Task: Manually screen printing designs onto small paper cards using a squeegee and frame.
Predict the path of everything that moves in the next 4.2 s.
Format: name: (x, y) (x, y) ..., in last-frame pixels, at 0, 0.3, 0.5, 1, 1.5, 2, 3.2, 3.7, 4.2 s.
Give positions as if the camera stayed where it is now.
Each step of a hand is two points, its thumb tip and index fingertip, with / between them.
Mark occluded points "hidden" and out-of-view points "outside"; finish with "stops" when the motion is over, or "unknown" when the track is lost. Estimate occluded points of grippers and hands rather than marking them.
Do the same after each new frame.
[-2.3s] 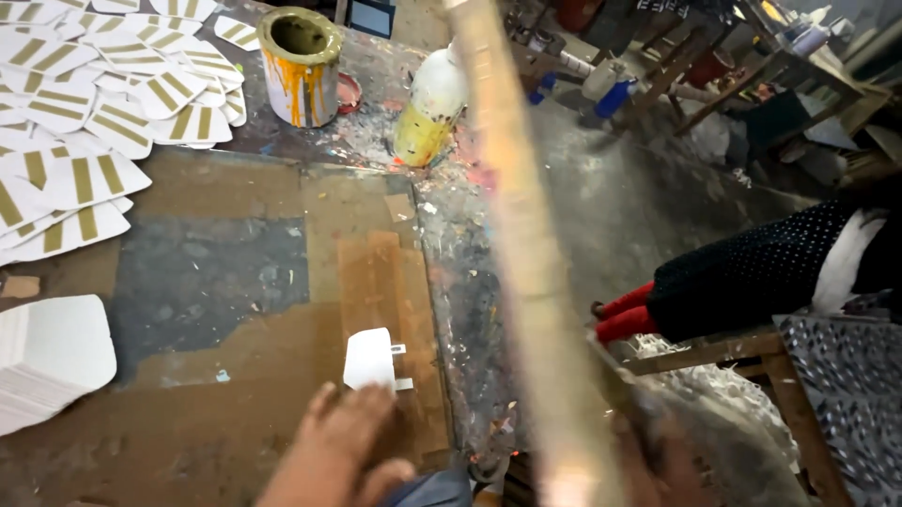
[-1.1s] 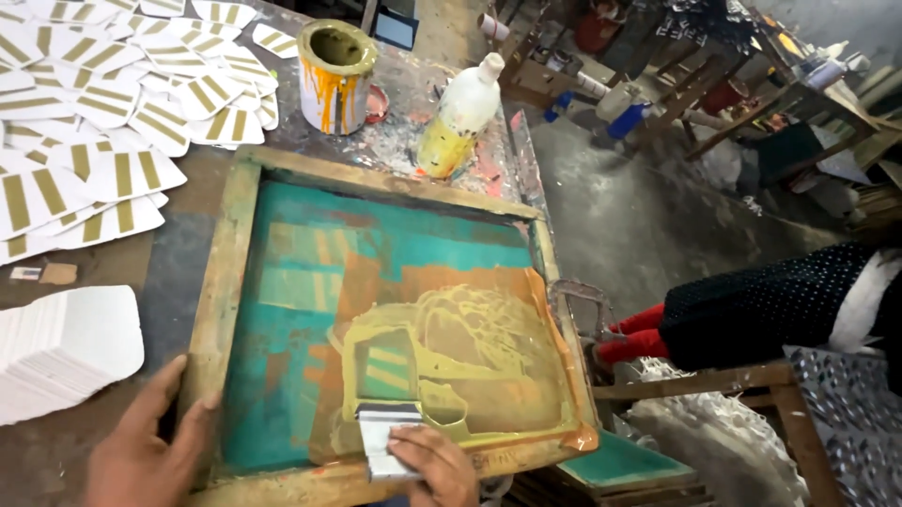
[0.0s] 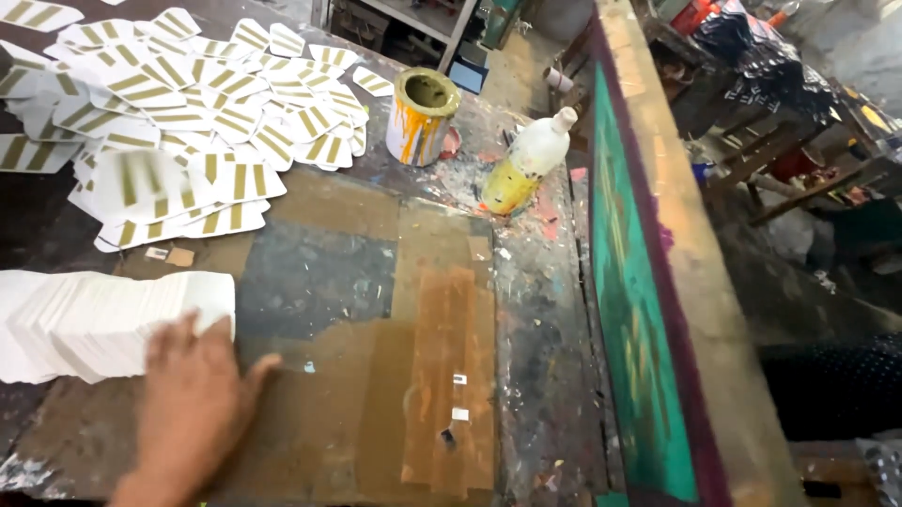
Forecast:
wooden screen printing frame with green mesh: hidden hidden hidden (570, 339) (431, 351) (440, 349) hidden hidden (607, 334)
small metal squeegee: hidden hidden hidden (668, 475) (436, 459) (418, 471) hidden hidden (699, 482)
small white paper card: (206, 306) (405, 376) (415, 370) (443, 395) hidden hidden (175, 81) hidden hidden
small white paper card: hidden hidden hidden hidden hidden hidden (207, 313) (406, 371) (450, 391)
left hand: (267, 354)/(223, 318) (442, 482)/(421, 408) (456, 450)/(437, 380) (446, 481)/(431, 392) (275, 390)/(239, 354) (276, 403)/(247, 352) (262, 343)/(225, 316) (455, 463)/(437, 389) (466, 506)/(454, 415)

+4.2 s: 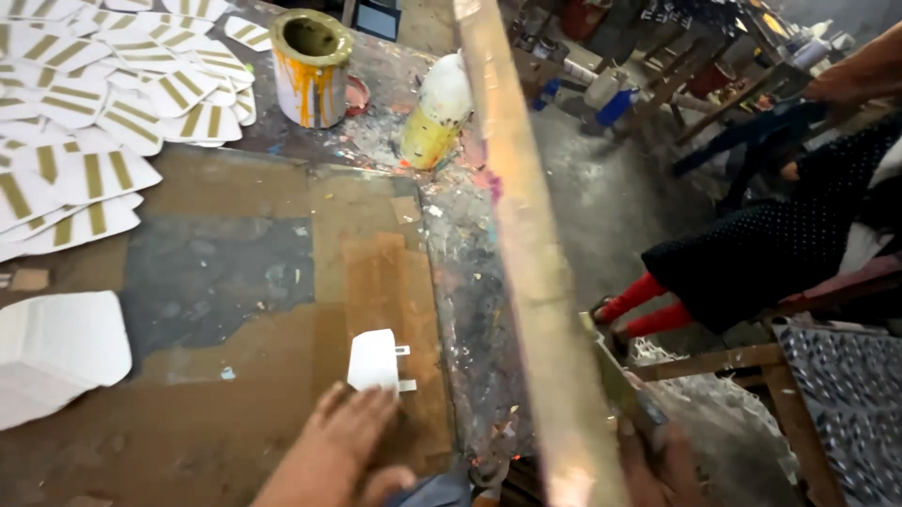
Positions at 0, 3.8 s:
wooden screen printing frame with green mesh: (536, 275) (516, 291)

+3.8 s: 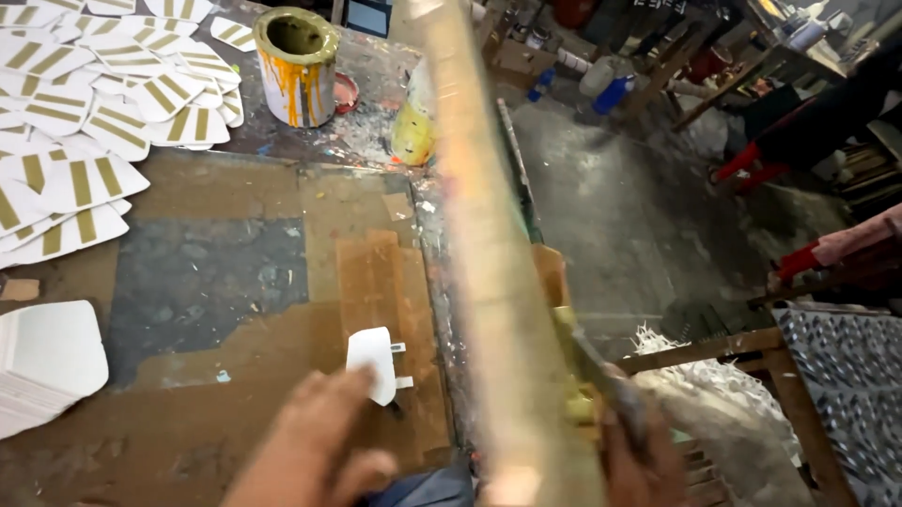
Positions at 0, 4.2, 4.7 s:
wooden screen printing frame with green mesh: (500, 282) (546, 262) (531, 267)
small metal squeegee: (613, 387) (636, 377) (624, 361)
left hand: (388, 466)/(360, 378) (420, 456)/(397, 375) (413, 465)/(395, 382)
right hand: (605, 470)/(610, 435) (616, 444)/(627, 401) (615, 386)/(628, 353)

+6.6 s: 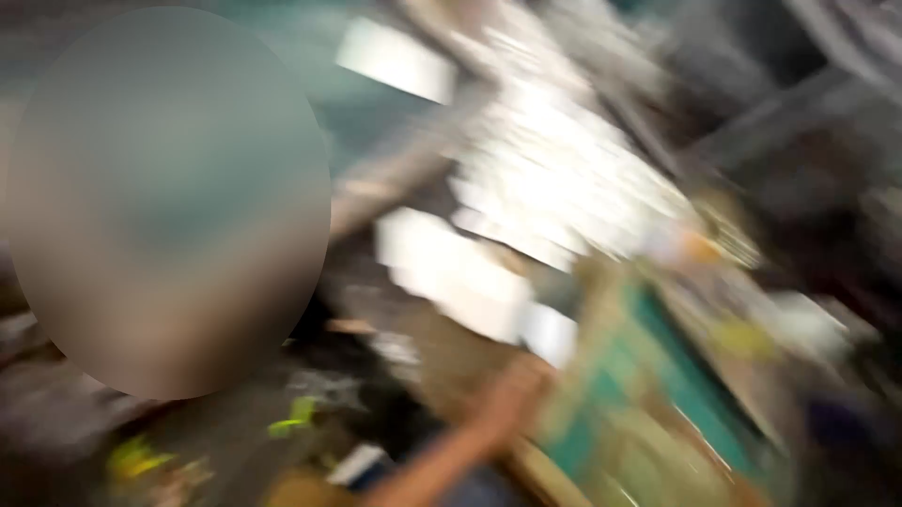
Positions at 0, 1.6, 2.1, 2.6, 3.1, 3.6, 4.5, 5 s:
wooden screen printing frame with green mesh: (648, 415) (394, 250) (443, 289) (495, 331) (420, 372) (416, 363) hidden hidden
small metal squeegee: hidden hidden hidden (581, 431) (457, 486) (413, 479) hidden hidden
small white paper card: hidden hidden (284, 337) (428, 411) hidden hidden (413, 386) hidden
small white paper card: (550, 335) (550, 335) (550, 335) (550, 335) (550, 335) (550, 335) (550, 335) (335, 366)
left hand: (543, 396)/(544, 378) (241, 334)/(245, 316) (297, 365)/(299, 340) (368, 409)/(358, 356) (258, 446)/(212, 403) (252, 452)/(217, 408) (392, 361)/(395, 350) (393, 439)/(365, 370)

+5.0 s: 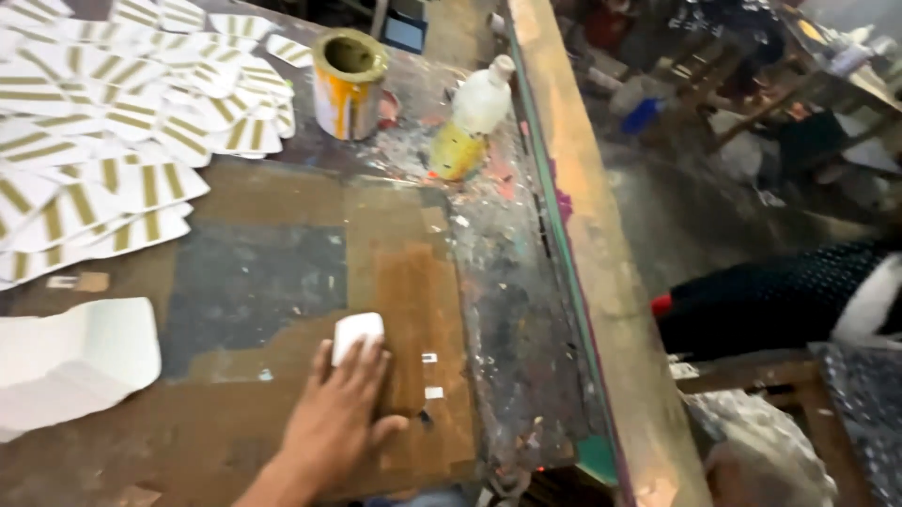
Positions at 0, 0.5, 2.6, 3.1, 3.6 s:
small white paper card: (358, 342) (482, 378) (219, 165) hidden hidden
small white paper card: hidden hidden (157, 307) (419, 355) (450, 372)
left hand: (405, 419)/(381, 346) (462, 467)/(444, 372) (248, 336)/(202, 308) (464, 457)/(441, 380) (476, 486)/(458, 397)

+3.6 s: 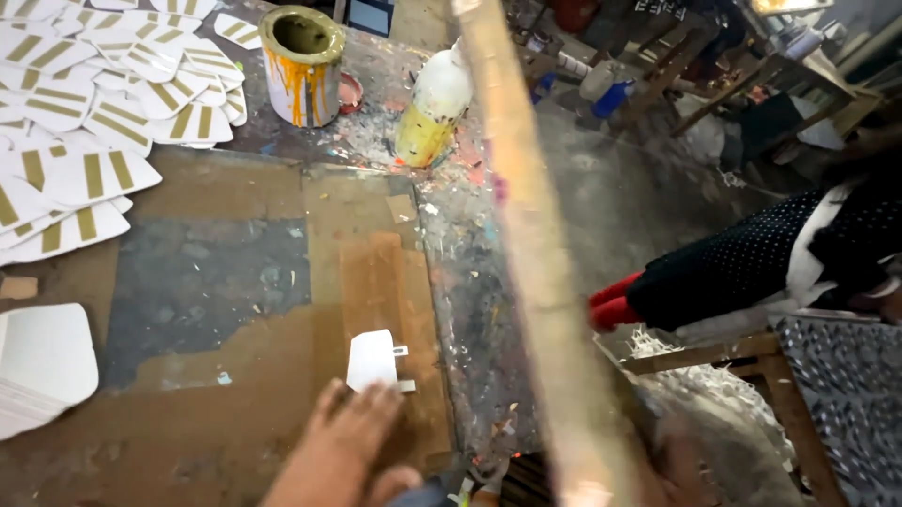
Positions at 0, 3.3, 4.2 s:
wooden screen printing frame with green mesh: hidden (558, 277) (355, 318)
left hand: (410, 472)/(384, 385) (413, 466)/(390, 389) (179, 436)/(128, 390)

